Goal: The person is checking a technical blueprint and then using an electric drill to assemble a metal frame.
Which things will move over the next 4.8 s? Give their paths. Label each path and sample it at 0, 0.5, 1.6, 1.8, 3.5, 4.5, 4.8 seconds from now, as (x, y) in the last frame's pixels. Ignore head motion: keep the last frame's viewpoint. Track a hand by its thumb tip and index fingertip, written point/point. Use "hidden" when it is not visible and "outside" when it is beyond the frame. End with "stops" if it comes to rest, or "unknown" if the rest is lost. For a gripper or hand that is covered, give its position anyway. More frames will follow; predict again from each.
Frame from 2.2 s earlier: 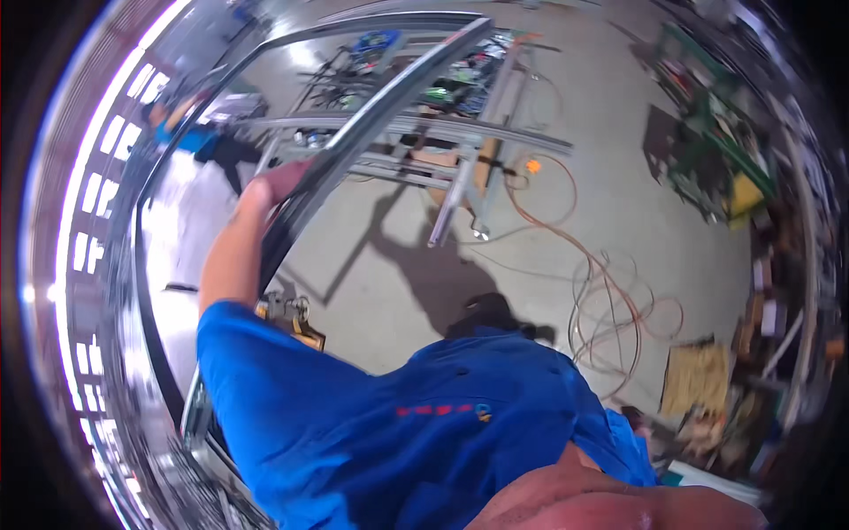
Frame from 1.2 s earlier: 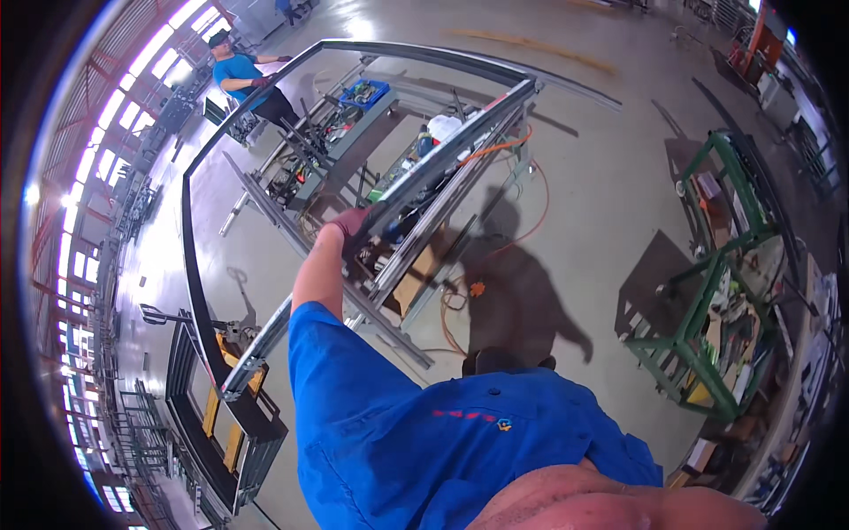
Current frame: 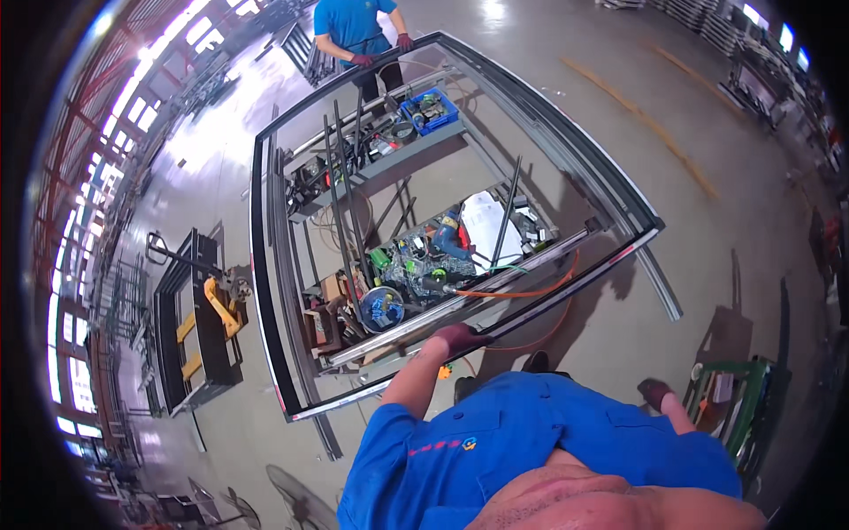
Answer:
large rectangular metal frame: (422, 212) (406, 216) (374, 227) (361, 207) (370, 219) (423, 233) (423, 233)
left hand: (492, 340)/(477, 340) (484, 352)/(471, 334) (514, 499)/(516, 496) (532, 502)/(532, 497) (529, 500)/(530, 495) (383, 376)/(366, 364) (398, 376)/(381, 365)
right hand: (638, 400)/(639, 391) (543, 294)/(538, 272) (359, 371)/(350, 348) (320, 381)/(327, 355) (323, 384)/(326, 358) (473, 256)/(477, 253) (488, 236)/(493, 228)

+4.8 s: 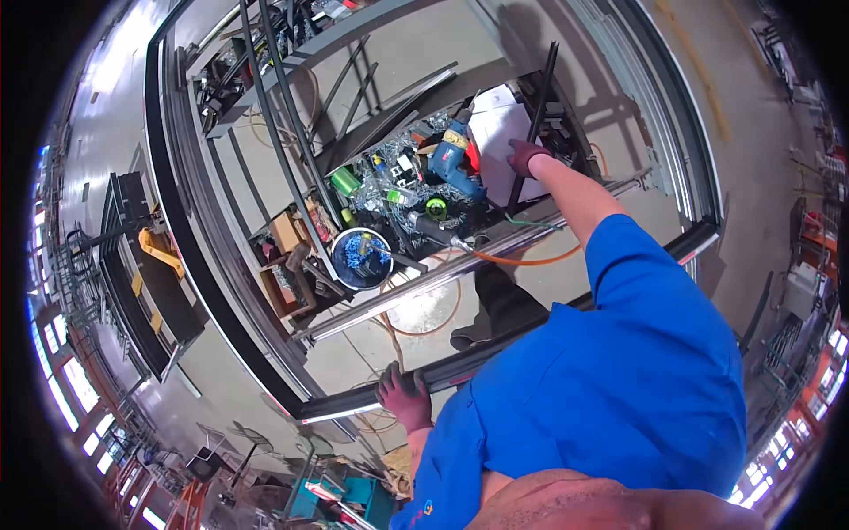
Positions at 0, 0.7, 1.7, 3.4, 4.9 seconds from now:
stack of white blueprint sheets: (504, 143) (518, 145) (507, 142) (324, 481) (287, 463)
left hand: (420, 375)/(396, 365) (425, 371)/(401, 361) (421, 375)/(398, 367) (342, 472)/(308, 447) (267, 456)/(292, 443)
right hand: (508, 161)/(511, 146) (519, 113)/(521, 96) (524, 106)/(532, 103) (328, 426)/(311, 412) (351, 427)/(347, 408)

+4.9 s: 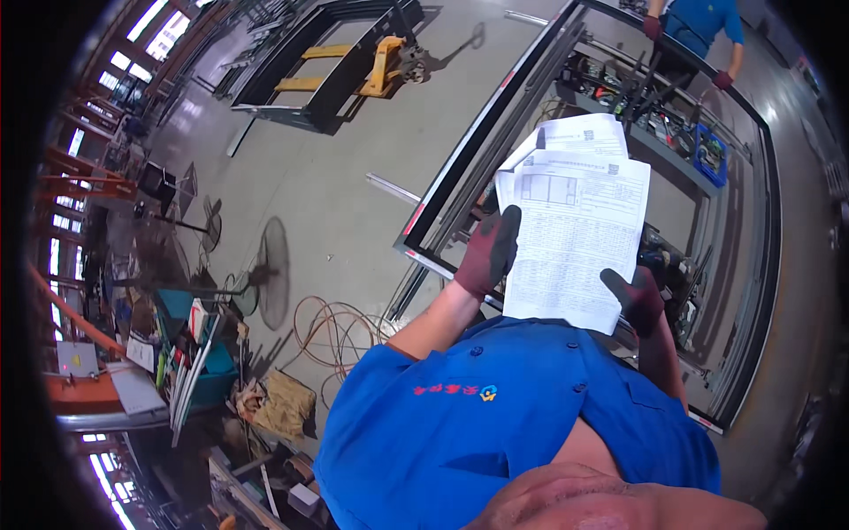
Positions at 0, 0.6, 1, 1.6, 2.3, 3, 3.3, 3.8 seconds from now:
stack of white blueprint sheets: (573, 228) (564, 227) (570, 229) (570, 232) (567, 242) (552, 277) (551, 288) (545, 288)
left hand: (513, 207)/(522, 234) (503, 218)/(503, 235) (503, 219)/(498, 238) (548, 256)/(538, 232) (531, 209)/(531, 204) (531, 240)/(548, 224) (530, 266)/(551, 241) (522, 260)/(538, 241)
right hand: (605, 277)/(598, 269) (602, 267)/(594, 259) (604, 275)/(596, 261) (604, 268)/(596, 262) (614, 283)/(614, 259) (609, 355)/(602, 327) (596, 376)/(580, 342) (588, 366)/(587, 353)

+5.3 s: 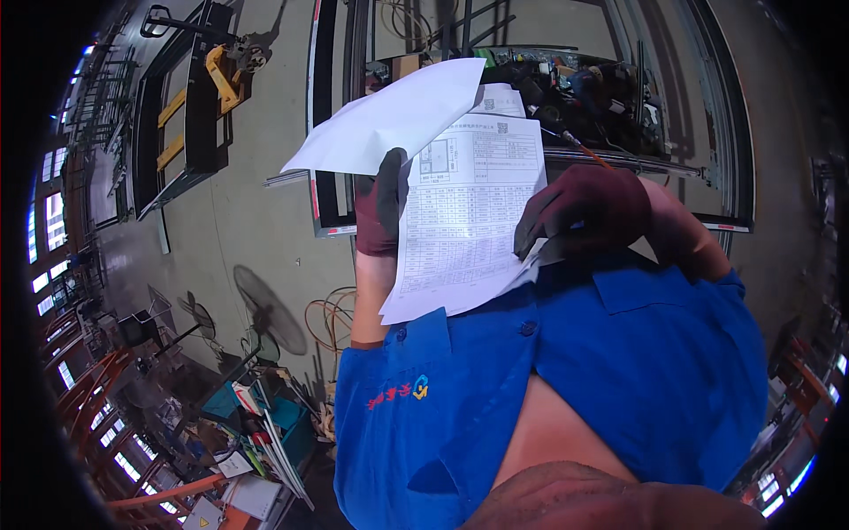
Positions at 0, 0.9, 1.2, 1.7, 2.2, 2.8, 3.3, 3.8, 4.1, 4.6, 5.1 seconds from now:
stack of white blueprint sheets: (464, 205) (476, 202) (467, 206) (464, 204) (476, 204) (469, 203) (472, 204) (485, 191) stops
left hand: (406, 159)/(426, 142) (412, 160)/(417, 148) (391, 169)/(390, 150) (417, 172)/(402, 146) (404, 162)/(399, 145) (401, 167)/(392, 144) (399, 169)/(400, 144) (404, 161)/(412, 133) (408, 156)/(409, 131) (389, 151)/(407, 135) (384, 149)/(406, 132)
right hand: (558, 259)/(549, 250) (587, 110)/(554, 64) (572, 270)/(537, 262) (566, 236)/(552, 194) (590, 133)/(561, 123) (570, 248)/(552, 246) (567, 251)/(563, 228) (613, 64)/(584, 31) (615, 54)/(578, 30) (586, 88)/(565, 65) (586, 81)/(561, 64)

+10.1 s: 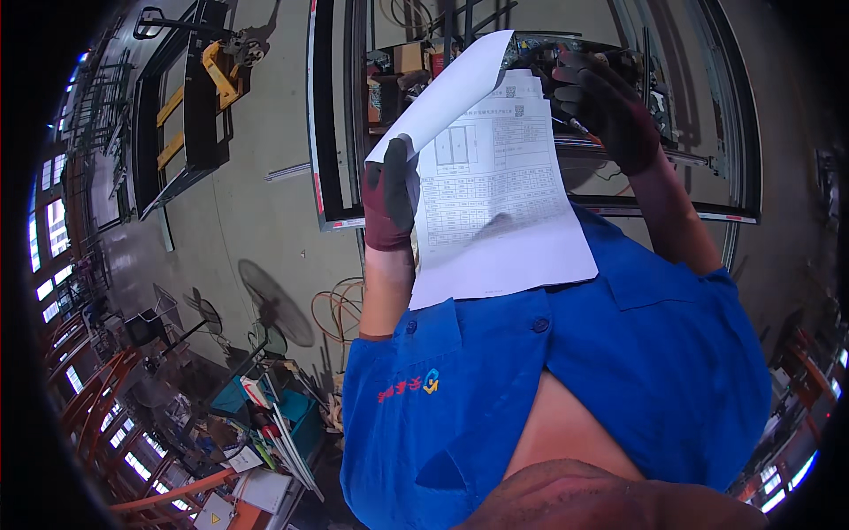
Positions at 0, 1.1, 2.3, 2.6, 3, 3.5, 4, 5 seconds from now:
stack of white blueprint sheets: (491, 189) (488, 172) (488, 156) (497, 169) (490, 157) (464, 160) (368, 135) (465, 136)
left hand: (393, 143)/(411, 128) (387, 141)/(387, 130) (415, 155)/(367, 125) (432, 138)/(399, 110) (410, 155)/(422, 131) (421, 162)/(413, 140) (334, 159)/(332, 152) (421, 121)/(434, 97)
right hand: (595, 74)/(569, 55) (531, 150)/(511, 135) (531, 137)/(513, 116) (534, 152)/(518, 136) (535, 152)/(522, 139) (515, 163)/(509, 124) (563, 205)/(560, 184) (520, 149)/(506, 129)

